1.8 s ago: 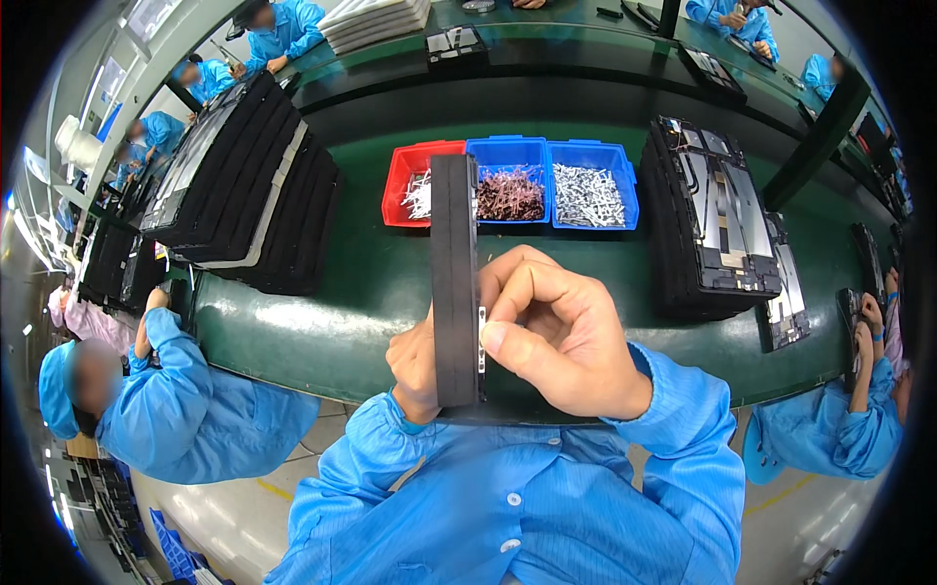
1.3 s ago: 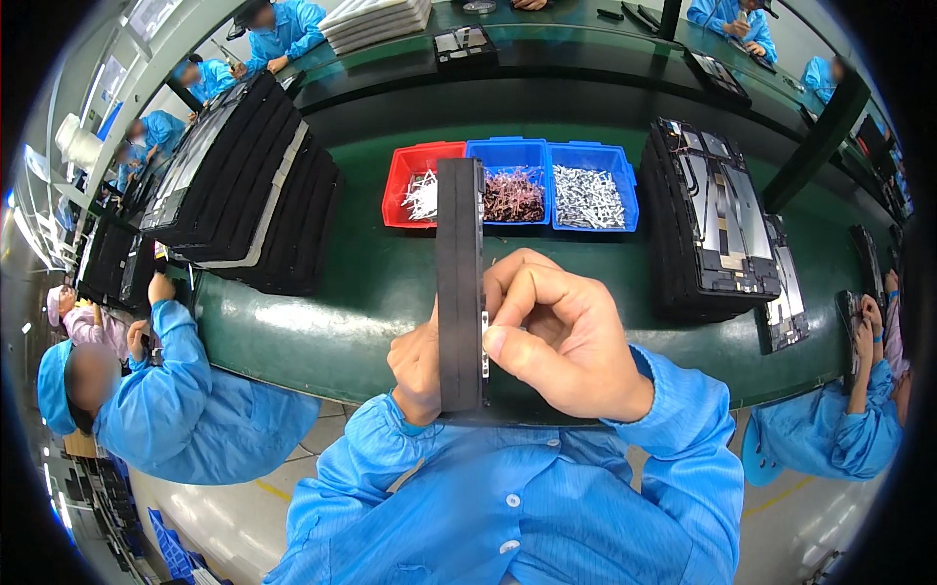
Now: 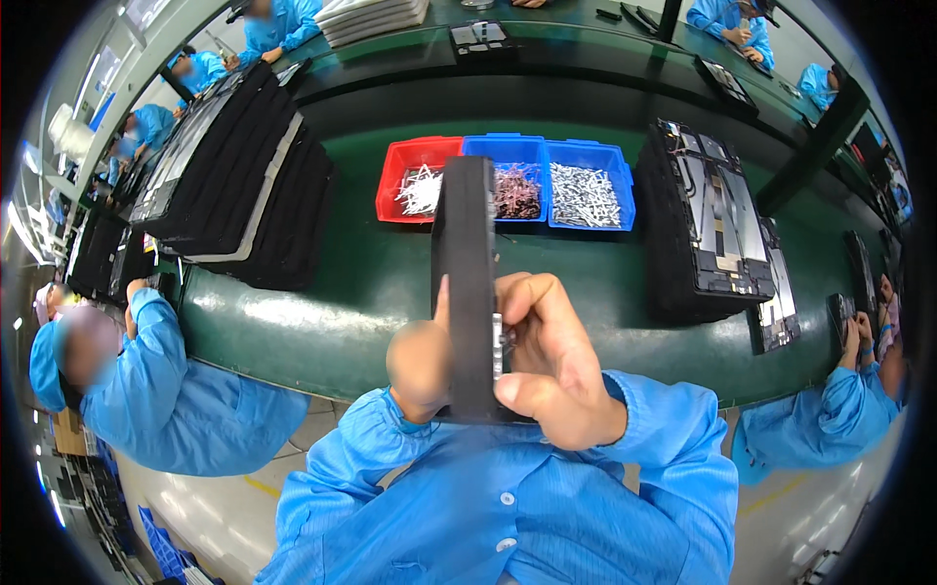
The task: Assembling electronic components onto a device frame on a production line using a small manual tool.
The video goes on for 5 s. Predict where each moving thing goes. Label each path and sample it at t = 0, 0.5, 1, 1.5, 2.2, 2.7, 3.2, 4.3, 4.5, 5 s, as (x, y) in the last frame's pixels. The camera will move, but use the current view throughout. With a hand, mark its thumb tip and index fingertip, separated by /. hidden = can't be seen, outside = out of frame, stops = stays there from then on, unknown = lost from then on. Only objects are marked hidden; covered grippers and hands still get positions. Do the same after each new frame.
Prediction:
black tablet frame with silver panel: (468, 285) (564, 264) (722, 195) (720, 195) (710, 198) stops
black tablet frame with silver panel: (776, 290) (776, 290) (776, 290) (776, 290) (772, 326) (826, 308) (566, 405) (569, 325) stops
thin antenna cable: hidden hidden hidden hidden hidden hidden (486, 208) (485, 266) (487, 270) (475, 275)
left hand: (470, 339)/(452, 290) (496, 302)/(509, 267) (534, 337)/(532, 321) (531, 338)/(532, 325) (502, 303)/(498, 283) (479, 199)/(478, 183) (470, 216)/(471, 204) (464, 271)/(465, 263) (465, 274)/(468, 263) (452, 276)/(453, 265)
right hand: (505, 377)/(511, 300) (671, 309)/(668, 258) (781, 227)/(771, 219) (781, 228)/(768, 222) (764, 321)/(784, 284) (819, 343)/(840, 310) (599, 493)/(633, 381) (542, 402)/(614, 333) (547, 401)/(615, 333) (544, 392)/(616, 327)

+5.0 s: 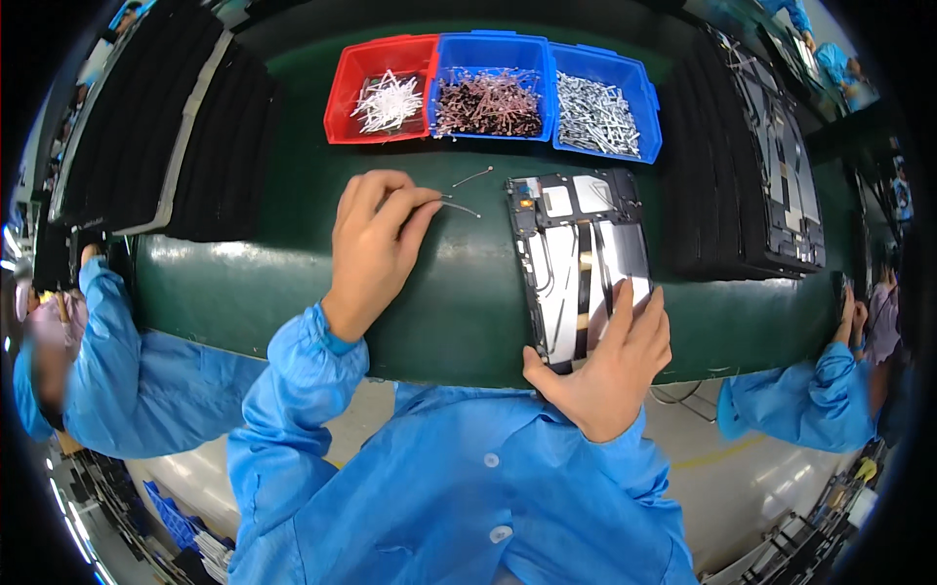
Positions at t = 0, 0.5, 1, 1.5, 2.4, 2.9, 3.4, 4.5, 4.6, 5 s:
black tablet frame with silver panel: (581, 266) (559, 328) stops
thin antenna cable: (458, 208) (493, 286) (491, 291) (531, 252) (510, 270) stops
left hand: (429, 208)/(430, 195) (476, 288)/(477, 274) (467, 300)/(478, 281) (488, 296)/(481, 240) (495, 269)/(490, 272) (493, 272)/(484, 276) (488, 274)/(484, 276) (493, 278)/(487, 276) (492, 276)/(487, 275) (486, 272)/(487, 277)
right hand: (542, 351)/(634, 283) (535, 336)/(565, 278) (510, 305)/(510, 294) (546, 244)/(550, 239) (526, 273)/(530, 268) (527, 275)/(530, 269) (529, 284)/(532, 276) stops

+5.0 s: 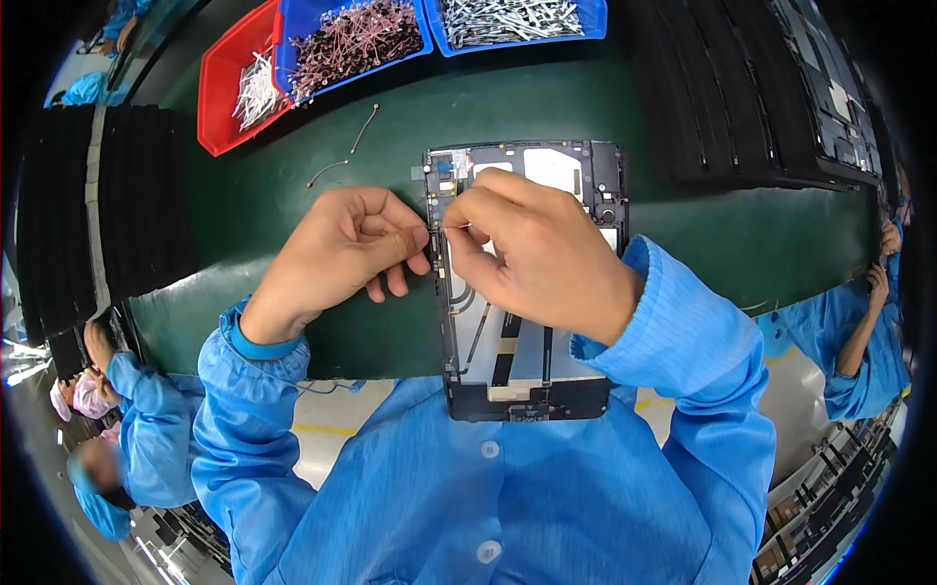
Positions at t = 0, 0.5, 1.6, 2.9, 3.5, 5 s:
black tablet frame with silver panel: (527, 285) (527, 285) (527, 285) (527, 285) (527, 285) (446, 273)
small silver button strip: hidden hidden (487, 227) (447, 189) (429, 201) (587, 256)
left hand: (413, 239)/(419, 242) (415, 241)/(418, 242) (443, 227)/(428, 231) (418, 202)/(415, 191) (415, 206)/(419, 198) (426, 315)/(440, 264)
right hand: (467, 241)/(466, 229) (467, 240)/(466, 231) (480, 231)/(489, 224) (473, 177)/(485, 173) (437, 193)/(442, 187) (598, 255)/(606, 245)

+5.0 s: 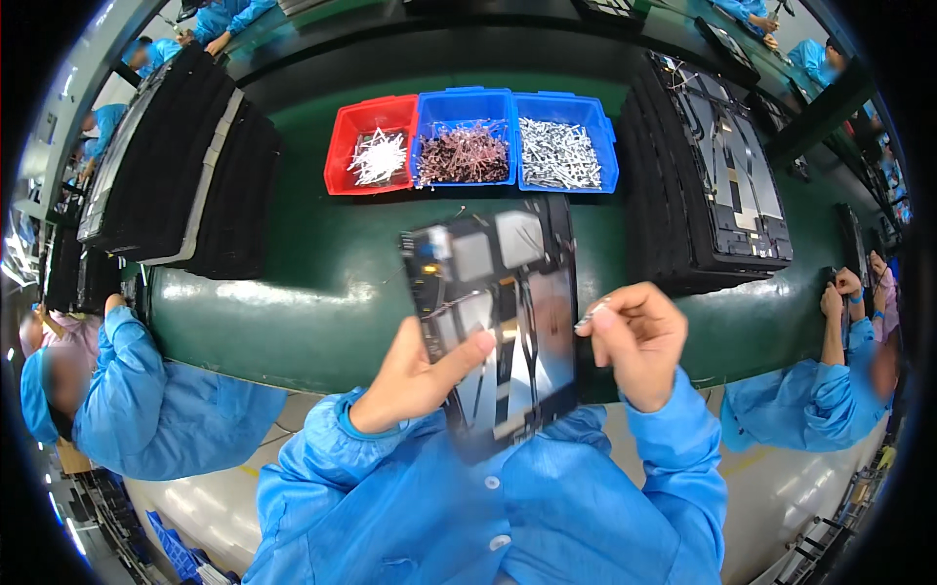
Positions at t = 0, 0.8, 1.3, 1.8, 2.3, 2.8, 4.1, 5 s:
black tablet frame with silver panel: (501, 322) (468, 247) (478, 247) (484, 252) (488, 255) (499, 256) (737, 163) (737, 163)
black tablet frame with silver panel: hidden (798, 108) (798, 108) (798, 108) (798, 108) (798, 108) hidden (721, 87)
small silver button strip: (589, 316) (490, 336) (497, 342) (503, 346) (511, 347) (532, 330) hidden hidden
left hand: (494, 337)/(501, 313) (470, 317)/(445, 253) (500, 334)/(467, 316) (486, 315)/(450, 252) (479, 323)/(478, 293) (503, 311)/(462, 250) (504, 314)/(506, 300) (525, 336)/(532, 328)
right hand: (595, 315)/(599, 311) (505, 340)/(510, 332) (506, 349)/(517, 341) (513, 348)/(529, 345) (526, 323)/(521, 284) (528, 393)/(536, 279) (804, 177)/(796, 180) (725, 94)/(720, 108)

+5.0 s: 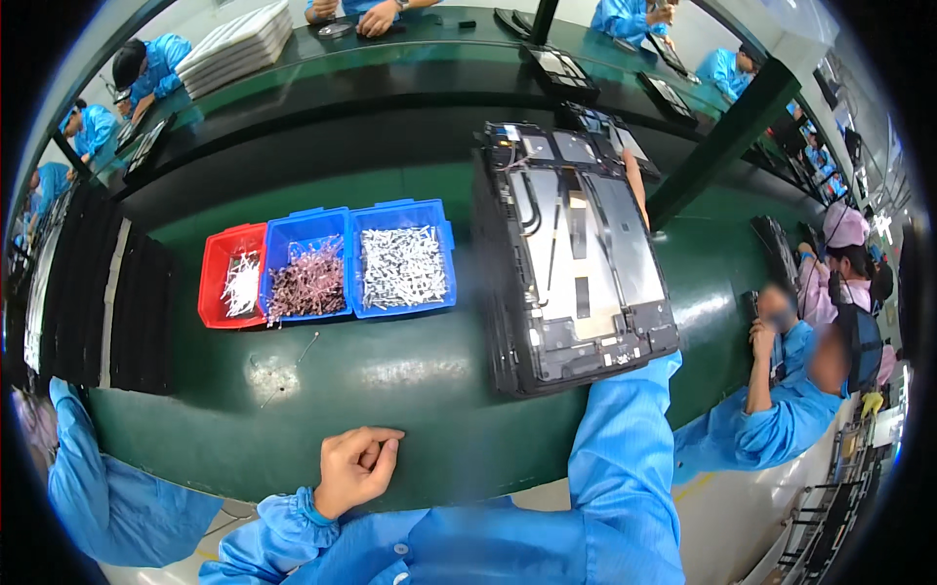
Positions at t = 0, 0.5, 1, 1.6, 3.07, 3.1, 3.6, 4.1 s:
black tablet frame with silver panel: (606, 137) (631, 93) (636, 340) (414, 446) (380, 459) stops
thin antenna cable: (307, 347) (307, 347) (301, 368) (293, 399) (323, 423) (325, 423) (313, 446) (323, 439)
left hand: (392, 447)/(396, 440) (384, 433)/(389, 425) (326, 342)/(319, 331) (283, 403)/(283, 394) (298, 431)/(311, 414) (299, 432)/(311, 415) (307, 449)/(309, 439) (318, 447)/(313, 425)
right hand: (611, 145)/(605, 161) (717, 133)/(697, 137) (753, 401)/(760, 361) (428, 553)/(420, 553) (361, 450)/(354, 422) (355, 450)/(347, 422) (322, 456)/(319, 444) (332, 447)/(329, 440)

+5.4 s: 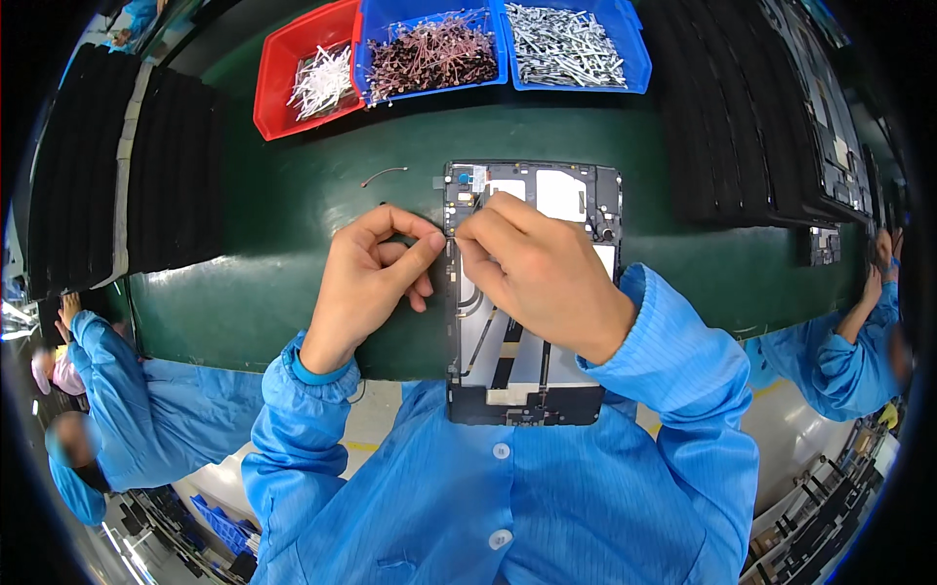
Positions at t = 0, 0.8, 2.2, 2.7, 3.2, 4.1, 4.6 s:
small silver button strip: hidden hidden hidden (518, 95) (485, 215) (527, 244) (596, 265)
left hand: (440, 242)/(434, 241) (434, 243)/(434, 242) (456, 235)/(443, 235) (440, 208)/(444, 213) (462, 231)/(470, 256) (341, 111)/(347, 115) (466, 326)/(445, 265)
right hand: (474, 253)/(478, 244) (472, 253)/(478, 244) (580, 63)/(587, 63) (566, 94)/(570, 92) (508, 237)/(499, 211) (540, 250)/(549, 244) (604, 272)/(611, 263)

